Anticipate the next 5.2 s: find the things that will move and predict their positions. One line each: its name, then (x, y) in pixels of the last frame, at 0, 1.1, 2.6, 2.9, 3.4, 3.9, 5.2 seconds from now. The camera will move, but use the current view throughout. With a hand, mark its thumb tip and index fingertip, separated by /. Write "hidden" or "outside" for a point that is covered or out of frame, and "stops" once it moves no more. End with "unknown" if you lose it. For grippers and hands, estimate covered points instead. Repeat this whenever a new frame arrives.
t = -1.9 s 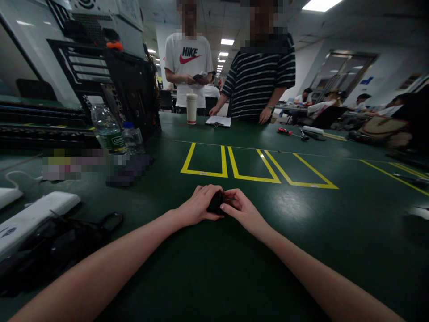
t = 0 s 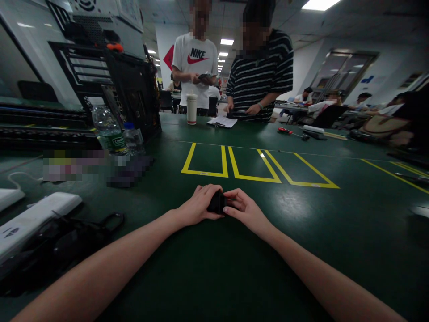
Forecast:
right hand: (226, 210)/(225, 198) (223, 202)/(221, 196) stops

